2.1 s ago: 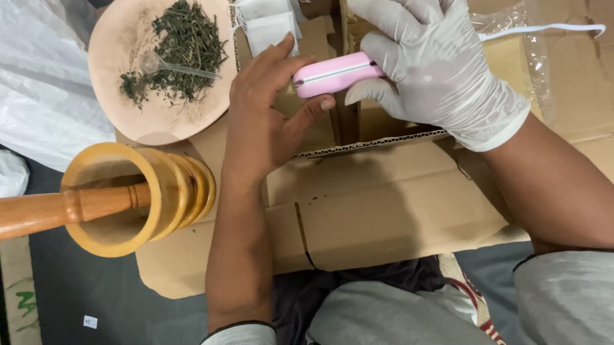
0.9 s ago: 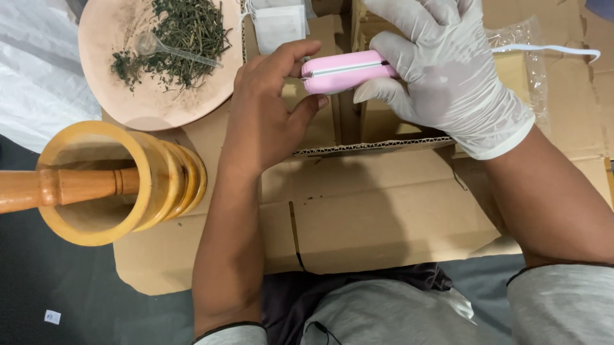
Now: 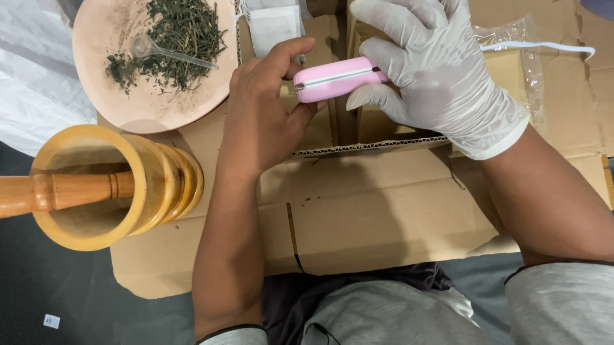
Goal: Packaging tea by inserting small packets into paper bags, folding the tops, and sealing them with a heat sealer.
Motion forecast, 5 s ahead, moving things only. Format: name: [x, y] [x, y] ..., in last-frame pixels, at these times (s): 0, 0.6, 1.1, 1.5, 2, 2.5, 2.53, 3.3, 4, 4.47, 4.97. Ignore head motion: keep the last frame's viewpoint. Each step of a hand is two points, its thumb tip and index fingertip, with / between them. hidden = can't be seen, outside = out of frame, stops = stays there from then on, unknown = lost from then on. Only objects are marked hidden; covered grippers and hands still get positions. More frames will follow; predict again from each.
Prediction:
pink mini heat sealer: [347, 77] [347, 77] [347, 78] [347, 77] [430, 48] [373, 192] [374, 194] [385, 191] stops
white tea packet with string: hidden hidden hidden hidden [324, 82] [325, 79] [325, 79] [318, 56] [319, 44] [327, 48] [342, 51]
left hand: [321, 101]/[311, 45] [321, 100]/[310, 45] [320, 99]/[311, 52] [321, 99]/[312, 53] [312, 96]/[306, 51] [313, 95]/[307, 50] [313, 95]/[307, 51] [318, 96]/[290, 34] [315, 99]/[294, 45] [318, 99]/[302, 56] [319, 100]/[307, 57]
right hand: [341, 97]/[371, 52] [342, 93]/[374, 53] [343, 94]/[375, 53] [346, 95]/[374, 53] [408, 105]/outside [371, 221]/[370, 165] [373, 224]/[374, 169] [351, 41]/[318, 70] [334, 29]/[324, 63] [323, 32]/[336, 33] [329, 30]/[348, 38]

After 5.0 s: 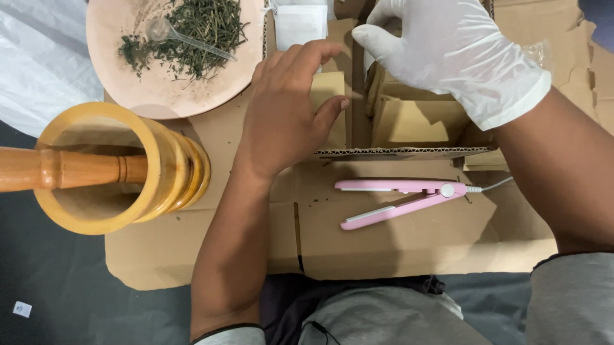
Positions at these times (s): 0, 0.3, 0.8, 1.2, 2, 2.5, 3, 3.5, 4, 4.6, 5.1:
white tea packet with string: [369, 56] [352, 51] [358, 52] [358, 51] [360, 53] [370, 59] [359, 59] stops
left hand: [345, 101]/[340, 57] [344, 101]/[337, 55] [345, 101]/[340, 55] [345, 101]/[338, 57] [346, 101]/[339, 56] [346, 100]/[338, 58] [346, 101]/[338, 56] [344, 101]/[339, 55] [344, 102]/[339, 56] [344, 101]/[339, 55] [341, 102]/[334, 41]
right hand: [361, 33]/[376, 43] [357, 33]/[352, 49] [365, 39]/[369, 41] [366, 40]/[367, 44] [362, 41]/[368, 54] [363, 34]/[381, 47] [359, 39]/[365, 42] [359, 41]/[357, 47] [363, 47]/[353, 49] [363, 47]/[360, 46] [364, 41]/[358, 46]

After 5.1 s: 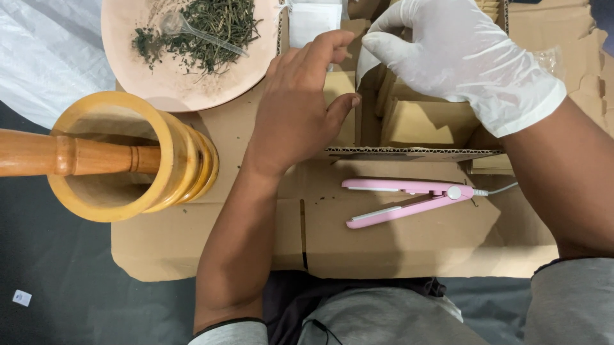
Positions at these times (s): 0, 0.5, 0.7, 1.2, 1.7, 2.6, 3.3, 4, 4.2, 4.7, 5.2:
white tea packet with string: [368, 59] [371, 67] [371, 66] [371, 73] hidden hidden [391, 44] [391, 42] [393, 40] [390, 55] [404, 64]
small kraft paper bag: [338, 102] [338, 102] [338, 102] [338, 102] [335, 110] [371, 91] [364, 102] [362, 96] stops
left hand: [353, 101]/[350, 40] [354, 102]/[351, 46] [355, 101]/[350, 47] [335, 91]/[344, 28] [335, 57]/outside [360, 74]/[328, 11] [365, 90]/[337, 64] [363, 87]/[358, 52] [356, 77]/[361, 62] [352, 80]/[347, 59] [361, 79]/[332, 69]
right hand: [378, 42]/[371, 46] [380, 49]/[375, 51] [381, 46]/[382, 52] [372, 52]/[369, 57] [348, 106]/[355, 90] [380, 96]/[381, 30] [380, 90]/[371, 50] [371, 82]/[379, 57] [371, 82]/[380, 57] [372, 82]/[368, 45] [368, 84]/[364, 54]

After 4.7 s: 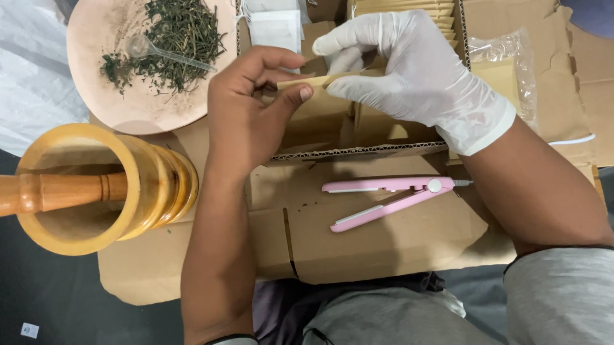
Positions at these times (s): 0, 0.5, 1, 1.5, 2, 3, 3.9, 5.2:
white tea packet with string: [342, 58] [355, 65] [342, 45] [346, 73] [346, 78] hidden hidden [348, 49]
small kraft paper bag: [317, 102] [317, 102] [310, 102] [308, 68] [311, 61] [314, 61] [316, 63] [314, 78]
left hand: [310, 85]/[300, 65] [317, 84]/[284, 78] [308, 72]/[264, 69] [320, 98]/[290, 29] [292, 89]/[293, 45] [341, 116]/[266, 9] [325, 111]/[273, 13] [339, 120]/[290, 29]
right hand: [328, 85]/[319, 49] [323, 88]/[314, 59] [317, 79]/[311, 61] [329, 41]/[341, 47] [333, 59]/[339, 35] [342, 44]/[330, 35] [334, 55]/[342, 64] [357, 55]/[353, 52]

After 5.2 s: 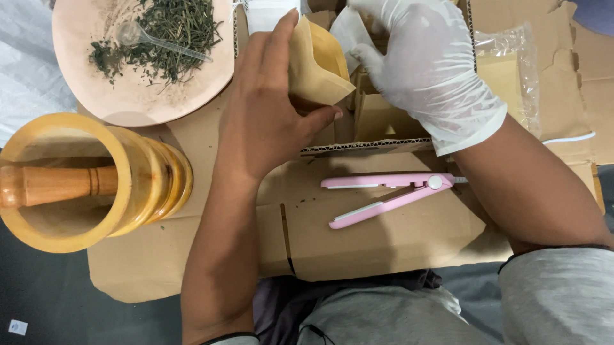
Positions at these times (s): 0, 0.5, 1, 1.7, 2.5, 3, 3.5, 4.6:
white tea packet with string: [351, 38] [345, 27] [344, 4] [348, 15] [350, 27] [347, 25] [344, 24] [331, 31]
right hand: [360, 44]/[356, 41] [347, 22]/[356, 35] outside outside/[405, 17] [346, 16]/[368, 18] unknown

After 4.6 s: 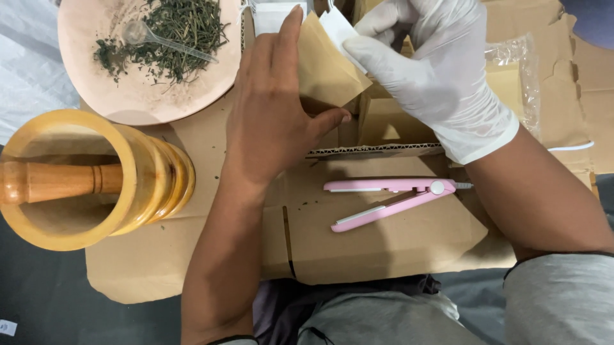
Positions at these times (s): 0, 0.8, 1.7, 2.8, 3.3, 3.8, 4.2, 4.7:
small kraft paper bag: [327, 67] [325, 68] [329, 75] [328, 86] [323, 83] [321, 78] [323, 74] [326, 70]
left hand: [350, 115]/[295, 10] [350, 115]/[296, 11] [306, 72]/[300, 62] [312, 67]/[301, 49] [305, 62]/[298, 43] [301, 57]/[294, 42] [303, 57]/[298, 51] [305, 58]/[285, 24]
right hand: [356, 37]/[373, 57] [335, 67]/[349, 44] [341, 58]/[351, 23] [345, 41]/[348, 43] [338, 51]/[340, 41] [338, 48]/[340, 38] [338, 46]/[341, 40] [344, 45]/[345, 24]

